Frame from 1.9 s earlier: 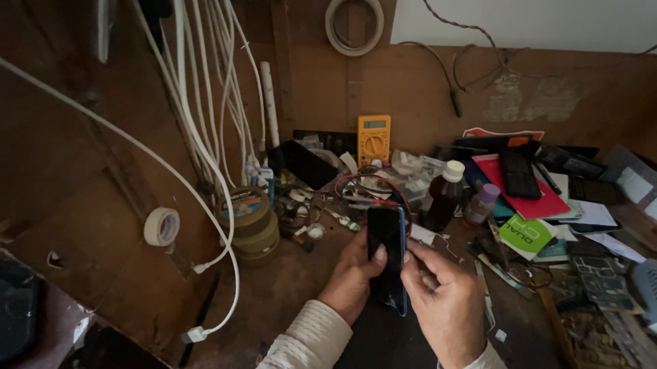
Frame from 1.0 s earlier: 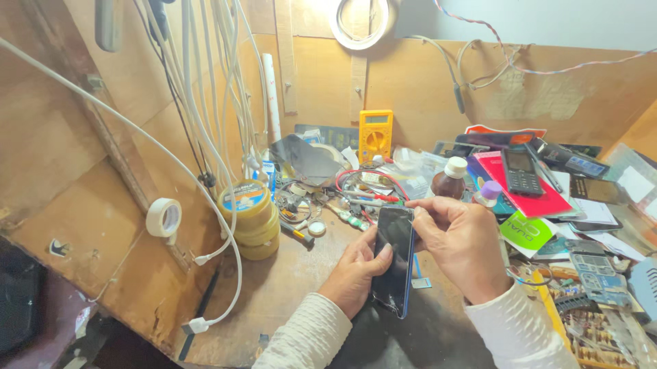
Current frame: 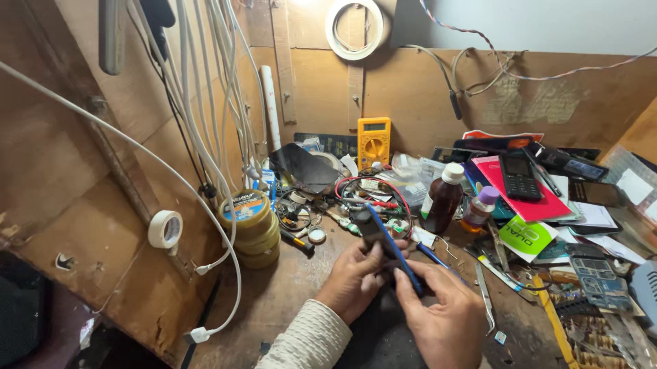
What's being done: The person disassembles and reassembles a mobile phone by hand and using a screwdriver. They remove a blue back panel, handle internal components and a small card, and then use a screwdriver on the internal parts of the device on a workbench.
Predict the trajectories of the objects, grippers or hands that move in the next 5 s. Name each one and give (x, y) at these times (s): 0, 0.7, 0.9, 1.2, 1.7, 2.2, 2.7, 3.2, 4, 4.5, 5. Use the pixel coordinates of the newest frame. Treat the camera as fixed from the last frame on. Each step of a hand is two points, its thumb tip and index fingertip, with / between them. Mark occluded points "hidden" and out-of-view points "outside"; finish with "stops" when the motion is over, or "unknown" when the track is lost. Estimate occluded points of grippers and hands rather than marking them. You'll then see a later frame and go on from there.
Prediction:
blue smartphone: (388, 249) (402, 280) (404, 277) (400, 269) (404, 261) (404, 263) (410, 279) (386, 263) stops
left hand: (378, 247)/(393, 241) (383, 273)/(387, 256) (387, 272)/(389, 258) (394, 272)/(394, 256) (396, 260)/(399, 248) (396, 262)/(398, 251) (389, 276)/(388, 255) (384, 250)/(396, 250) (381, 256)/(395, 253) (387, 263)/(387, 245) (383, 264)/(390, 254)
right hand: (400, 276)/(408, 260) (410, 293)/(420, 278) (415, 289)/(424, 277) (416, 282)/(423, 267) (406, 268)/(413, 258) (405, 271)/(411, 256) (432, 287)/(425, 268) (418, 277)/(416, 267) (404, 287)/(406, 281) (408, 280)/(407, 279) (405, 278)/(405, 276)

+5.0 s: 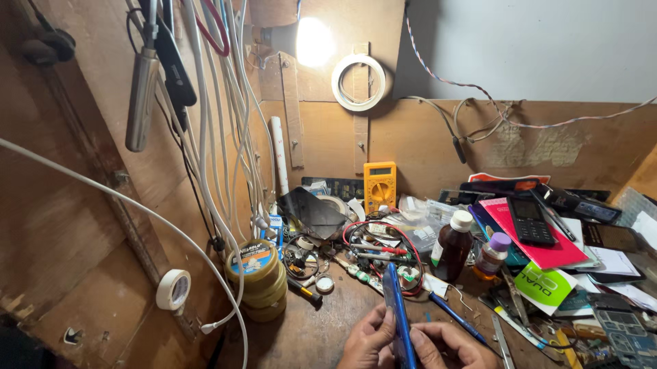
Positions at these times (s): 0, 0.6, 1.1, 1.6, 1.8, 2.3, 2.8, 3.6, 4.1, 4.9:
blue smartphone: (397, 318) (400, 320) (394, 309) (380, 305) (378, 304) (376, 304) (378, 309) (377, 305) stops
small SIM card tray: hidden (437, 345) (437, 345) (435, 344) (431, 336) (410, 329) (404, 328) (415, 320) stops
left hand: (392, 313)/(399, 302) (385, 301)/(407, 314) (391, 314)/(394, 298) (386, 298)/(387, 286) (378, 296)/(384, 285) (376, 299)/(376, 282) (380, 303)/(380, 284) (377, 301)/(377, 282) (370, 295)/(375, 285) (370, 300)/(375, 287)
right hand: (416, 330)/(416, 328) (441, 321)/(439, 303) (457, 321)/(456, 309) (435, 348)/(447, 340) (434, 340)/(441, 337) (420, 330)/(416, 326) (413, 329)/(409, 318) (427, 316)/(419, 306) (428, 316)/(421, 303) (429, 320)/(423, 315)

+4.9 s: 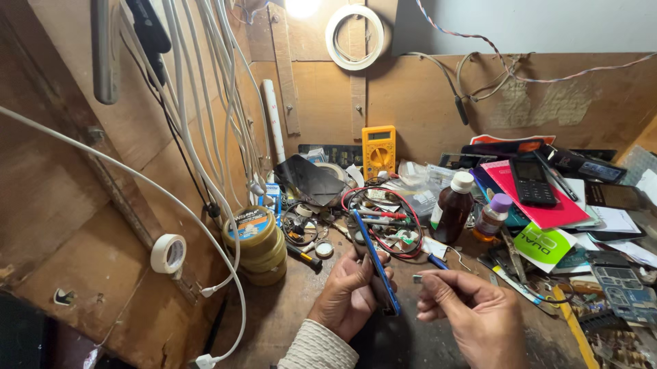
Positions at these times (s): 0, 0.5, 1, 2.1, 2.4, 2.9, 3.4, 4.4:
small SIM card tray: (418, 278) (405, 279) (403, 285) (405, 288) (405, 287) (407, 285) (428, 278) (397, 286)
left hand: (368, 261)/(373, 249) (373, 262)/(378, 246) (380, 265)/(380, 244) (384, 267)/(377, 243) (386, 268)/(378, 244) (385, 265)/(380, 246) (378, 259)/(379, 243) (373, 252)/(378, 248)
right hand: (427, 279)/(422, 276) (415, 286)/(416, 275) (410, 289)/(412, 278) (410, 284)/(413, 272) (410, 286)/(412, 274) (408, 283)/(411, 280) (442, 276)/(438, 263) (405, 285)/(406, 276)

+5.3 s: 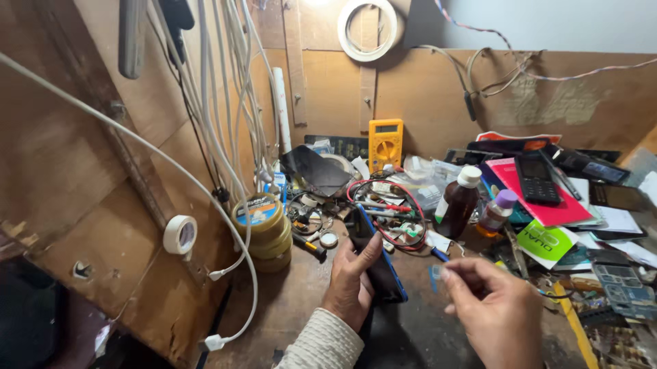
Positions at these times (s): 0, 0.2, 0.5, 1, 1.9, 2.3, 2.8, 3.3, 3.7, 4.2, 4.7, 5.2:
blue smartphone: (378, 254) (378, 256) (384, 256) (385, 259) (398, 264) (403, 266) (419, 263) (426, 263) (447, 274) (450, 274) (435, 253) (401, 276)
small SIM card tray: (438, 272) (443, 291) (448, 291) stops
left hand: (376, 236)/(377, 227) (369, 233)/(379, 225) (373, 235)/(381, 229) (375, 241)/(386, 230) (357, 232)/(378, 237) (365, 231)/(386, 240) (389, 222)/(400, 240) (399, 226)/(405, 245) (427, 240)/(431, 249) (429, 238)/(431, 250) (370, 219)/(374, 227) (360, 216)/(374, 228)
right hand: (445, 272)/(444, 266) (443, 281)/(450, 280) (467, 271)/(471, 264) (409, 275)/(407, 264) (407, 240)/(409, 219) (419, 236)/(416, 219) (449, 253)/(441, 238) (460, 260)/(449, 246) (466, 259)/(447, 240) (459, 248)/(443, 242) (489, 237)/(479, 225) (440, 305)/(442, 285)

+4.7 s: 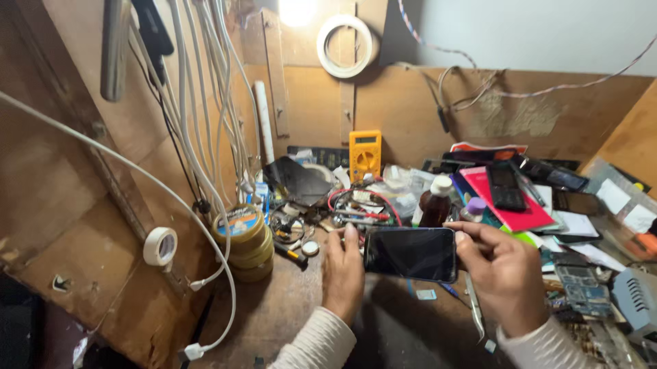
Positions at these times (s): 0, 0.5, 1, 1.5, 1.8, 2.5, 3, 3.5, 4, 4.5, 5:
blue smartphone: (410, 254) (379, 278) (380, 282) (381, 283) (379, 282) (378, 281) (383, 280) (384, 284) (384, 285) (383, 284) (375, 284)
right hand: (458, 238)/(450, 227) (415, 305)/(416, 285) (412, 318)/(411, 301) (404, 303)/(403, 290) (396, 296)/(399, 285) (383, 278)/(386, 266) (424, 277)/(414, 272) (415, 319)/(415, 302) (415, 322)/(413, 302) (413, 316)/(412, 301) (383, 285)/(382, 274)

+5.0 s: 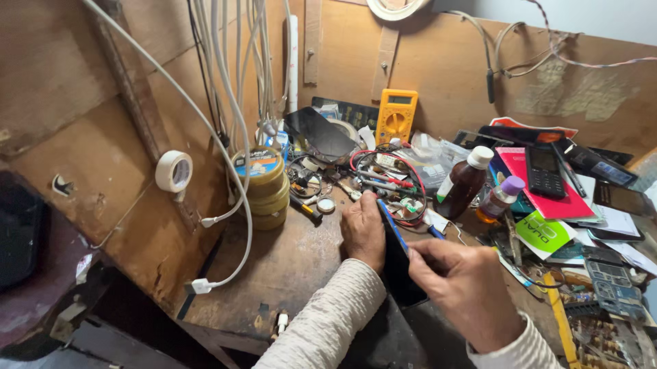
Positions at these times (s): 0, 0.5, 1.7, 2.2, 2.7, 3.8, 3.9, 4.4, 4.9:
blue smartphone: (397, 256) (398, 257) (398, 260) (396, 255) (396, 256) (406, 251) (404, 256) (401, 252) (412, 254)
left hand: (366, 191)/(379, 206) (364, 190)/(379, 207) (363, 192)/(378, 208) (359, 191)/(373, 209) (360, 191)/(372, 209) (421, 239)/(404, 199) (419, 248)/(406, 204) (412, 256)/(389, 199) (432, 267)/(390, 197)
right hand: (410, 257)/(409, 246) (401, 242)/(403, 234) (380, 207)/(386, 203) (432, 219)/(421, 216) (429, 297)/(428, 277) (441, 281)/(471, 233) (433, 288)/(461, 240) (431, 288)/(446, 248) (428, 246)/(424, 229)

